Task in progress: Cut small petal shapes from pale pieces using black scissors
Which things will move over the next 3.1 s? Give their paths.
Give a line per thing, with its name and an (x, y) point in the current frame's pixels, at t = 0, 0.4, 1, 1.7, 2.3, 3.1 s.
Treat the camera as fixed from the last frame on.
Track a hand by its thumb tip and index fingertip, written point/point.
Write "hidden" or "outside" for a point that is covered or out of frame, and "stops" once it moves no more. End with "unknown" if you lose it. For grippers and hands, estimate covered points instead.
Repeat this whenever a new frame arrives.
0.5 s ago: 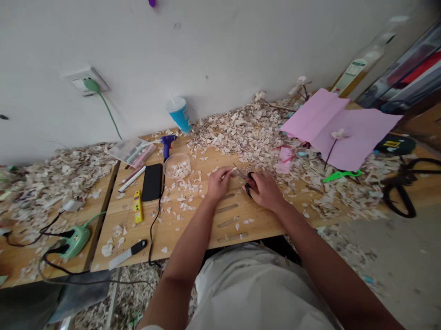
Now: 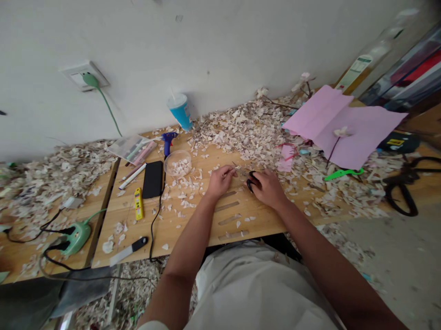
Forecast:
left hand: (235, 170)/(237, 176) (235, 170)/(235, 176) (236, 171)/(234, 177) (235, 171)/(231, 177) (233, 171)/(227, 177) (234, 174)/(231, 178)

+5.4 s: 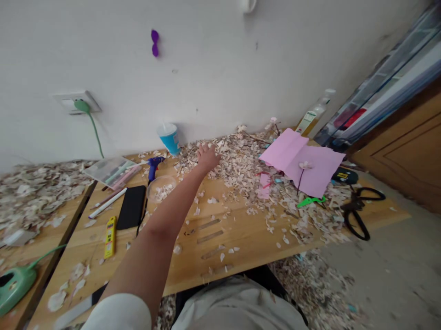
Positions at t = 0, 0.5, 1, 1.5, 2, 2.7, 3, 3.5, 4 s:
small black-handled scissors: hidden hidden (332, 304) (232, 209) (234, 209) (230, 207) (233, 206) (234, 205) (231, 208)
small pale piece: hidden hidden (219, 174) (213, 193) stops
left hand: (220, 155)/(215, 146) (222, 149)/(223, 150) (222, 175)/(218, 177) (216, 194)/(214, 195) (219, 195)/(218, 196) stops

